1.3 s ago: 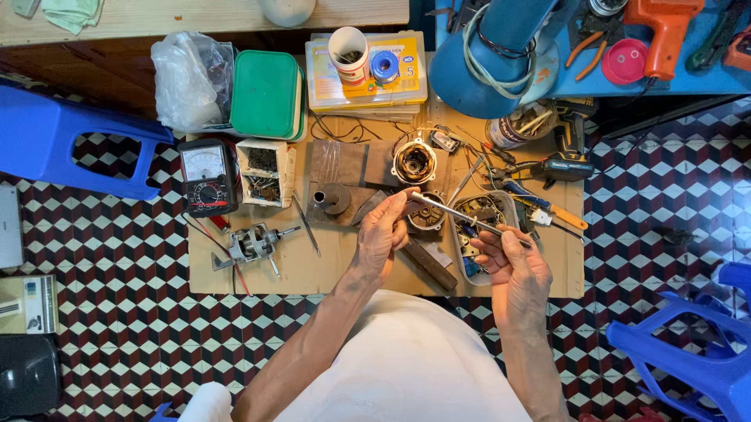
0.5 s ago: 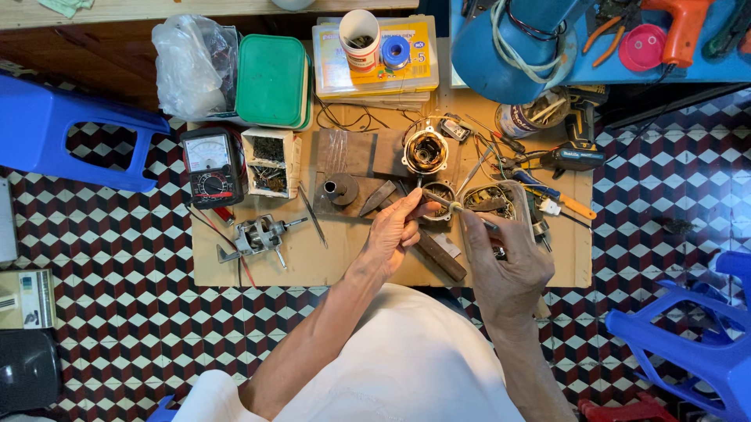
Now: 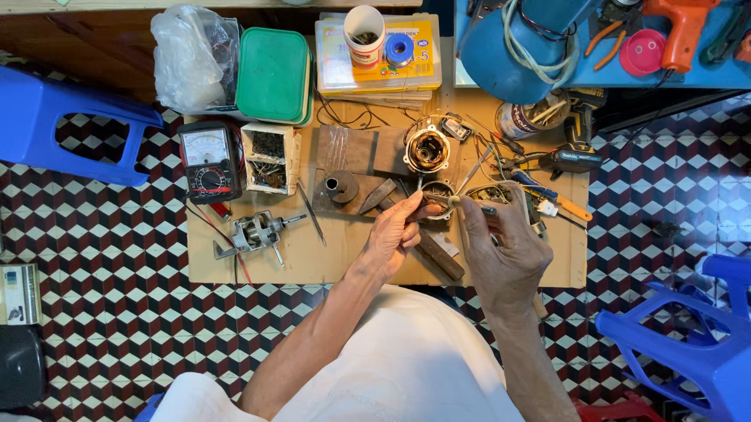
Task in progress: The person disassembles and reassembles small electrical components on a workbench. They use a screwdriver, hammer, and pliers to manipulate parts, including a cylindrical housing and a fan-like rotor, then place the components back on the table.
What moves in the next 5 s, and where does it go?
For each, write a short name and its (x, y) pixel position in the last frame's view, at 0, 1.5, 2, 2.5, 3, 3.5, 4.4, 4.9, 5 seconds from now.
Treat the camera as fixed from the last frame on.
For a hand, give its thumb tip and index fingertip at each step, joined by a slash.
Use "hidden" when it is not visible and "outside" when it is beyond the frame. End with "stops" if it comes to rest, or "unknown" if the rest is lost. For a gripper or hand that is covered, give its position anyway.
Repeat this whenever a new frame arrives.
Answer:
steel motor shaft: (472, 206) (504, 182) (499, 167) (477, 166) stops
small metal bushing: (422, 195) (416, 182) (409, 157) (419, 146) (429, 139) (436, 136) (428, 143) stops
left hand: (414, 194)/(423, 202) (414, 189)/(413, 178) (413, 163)/(410, 151) (421, 152)/(417, 143) (430, 144)/(424, 134) (441, 142)/(434, 135) (430, 149)/(426, 140) stops
right hand: (465, 207)/(473, 210) (530, 220)/(525, 216) (501, 202)/(502, 198) (474, 207)/(480, 203) (470, 209)/(480, 201) (468, 212)/(480, 203) stops

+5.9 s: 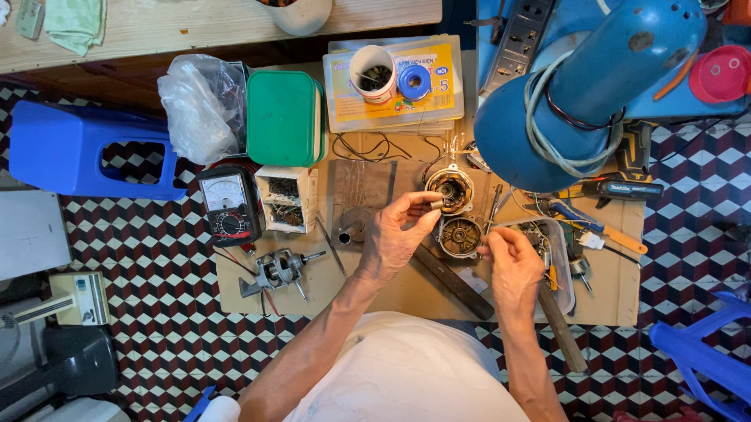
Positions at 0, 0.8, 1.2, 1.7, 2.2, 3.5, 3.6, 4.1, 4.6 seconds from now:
small metal bushing: (438, 204) (445, 221) (432, 238) (438, 236) (338, 192) (373, 290) (385, 290) (420, 272) (414, 275)
hammer with light wooden handle: (550, 307) (550, 307) (550, 307) (550, 307) (550, 307) (521, 275) (522, 276) (536, 279) (528, 270)
left hand: (435, 216)/(437, 198) (439, 232)/(442, 215) (426, 248)/(427, 232) (431, 244)/(432, 233) (335, 199)/(338, 193) (366, 299)/(374, 287) (375, 298)/(381, 287) (412, 279)/(415, 270) (407, 279)/(411, 270)
right hand: (494, 234)/(489, 228) (450, 231)/(450, 219) (444, 242)/(429, 235) (452, 239)/(438, 234) (503, 237)/(496, 228) (502, 263)/(500, 259) (507, 271)/(505, 259) (532, 267)/(530, 258) (501, 256)/(499, 256)

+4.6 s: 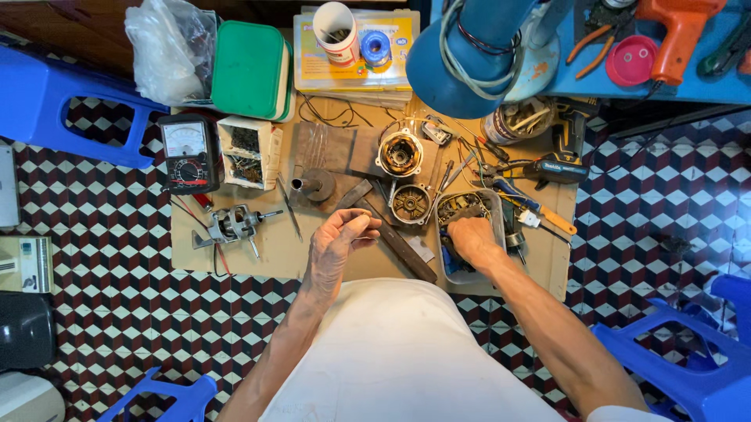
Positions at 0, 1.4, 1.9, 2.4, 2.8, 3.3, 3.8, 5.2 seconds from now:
small metal bushing: (368, 218) hidden hidden hidden hidden (363, 141) hidden (398, 161)
blue and white pen: hidden (406, 231) (396, 244) (389, 231) (436, 192) (395, 212) (417, 242) (449, 159)
blue pen cap: hidden (408, 185) (389, 190) (372, 194) (408, 212) hidden hidden hidden
hammer with light wooden handle: (486, 252) (507, 275) stops
left hand: (361, 219)/(367, 215) (396, 151)/(408, 154) (390, 136)/(401, 144) (375, 134)/(391, 141) (395, 177)/(399, 182) (353, 140)/(363, 143) (405, 146)/(390, 173) (388, 160)/(394, 168)
right hand: (462, 237)/(460, 238) (417, 194)/(400, 207) (390, 208)/(385, 230) (384, 213)/(374, 232) (428, 188)/(427, 182) (377, 205)/(379, 202) (407, 240)/(415, 227) (441, 150)/(436, 151)

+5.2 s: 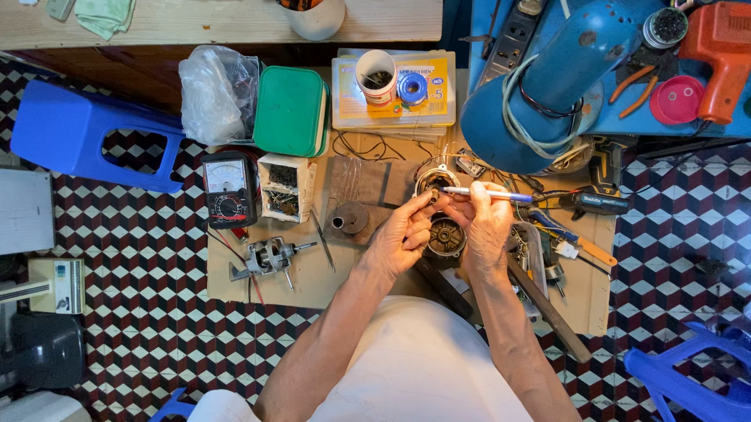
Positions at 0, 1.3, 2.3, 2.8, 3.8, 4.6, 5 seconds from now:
blue and white pen: (487, 193) (507, 205) (498, 224) (497, 223) (495, 222) (496, 236) (461, 247)
left hand: (424, 192)/(430, 200) (431, 204)/(437, 195) (441, 209)/(437, 197) (442, 210)/(439, 198) (441, 214)/(436, 203) (398, 173)/(402, 186) (390, 173)/(393, 185)
right hand: (479, 185)/(473, 185) (499, 194)/(496, 191) (487, 216)/(487, 207) (482, 214)/(483, 206) (481, 211)/(480, 204) (476, 228)/(476, 224) (443, 244)/(445, 234)

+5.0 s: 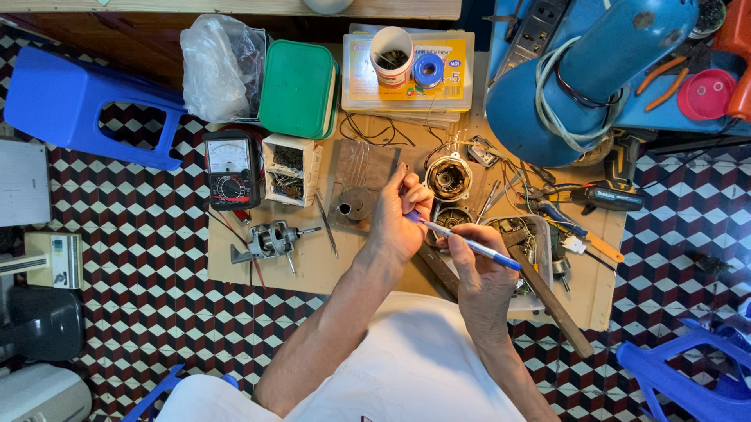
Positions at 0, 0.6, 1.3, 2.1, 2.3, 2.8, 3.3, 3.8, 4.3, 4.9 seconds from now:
small metal bushing: hidden hidden hidden (422, 220) (423, 224) (426, 222) (434, 215) (450, 193) (438, 167) (432, 182)
blue and white pen: (469, 243) (452, 247) (464, 246) (547, 230) (539, 229) (535, 249) stops
blue pen cap: (414, 217) (420, 222) (422, 244) hidden hidden hidden hidden hidden hidden hidden
left hand: (399, 163)/(402, 176) (405, 170)/(409, 184) (430, 180)/(435, 188) (418, 228)/(418, 214) (420, 232)/(421, 220) (421, 230)/(422, 215) (430, 221)/(432, 206) (444, 195)/(446, 182) (435, 175)/(436, 162) (430, 188)/(430, 179)
right hand: (454, 241)/(456, 231) (426, 243)/(432, 228) (456, 248)/(451, 241) (535, 236)/(549, 242) (517, 248)/(536, 246) (447, 235)/(439, 227) (446, 222)/(442, 217) (459, 199)/(453, 194) (516, 196)/(517, 196) (501, 167)/(519, 146)

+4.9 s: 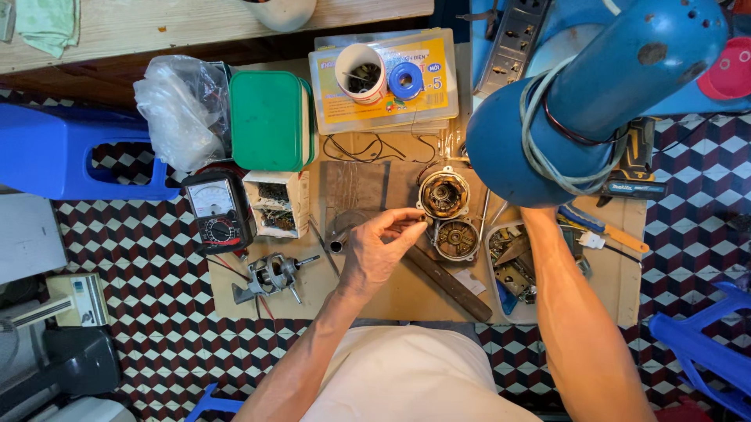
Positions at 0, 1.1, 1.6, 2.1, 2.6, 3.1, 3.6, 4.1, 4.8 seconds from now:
small metal bushing: (422, 218) (443, 224) (440, 227) (440, 228) (456, 217) (445, 209) (440, 203) (441, 196) (442, 196)
metal tweezers: (498, 213) (538, 258) (505, 249) (498, 247) (506, 234) (486, 223) (467, 213) (463, 208) (456, 212)
left hand: (420, 227)/(420, 213) (442, 234)/(441, 221) (441, 235)/(439, 220) (440, 234)/(438, 220) (434, 245)/(427, 182) (439, 227)/(432, 179) (441, 226)/(428, 179) (440, 226)/(429, 177) (430, 208)/(423, 174)
right hand: (502, 164)/(521, 137) (520, 258)/(542, 247) (487, 249)/(506, 241) (479, 244)/(495, 238) (491, 226)/(507, 228) (473, 215)/(484, 217) (457, 205)/(467, 208) (454, 202)/(463, 205) (447, 206)/(456, 209)

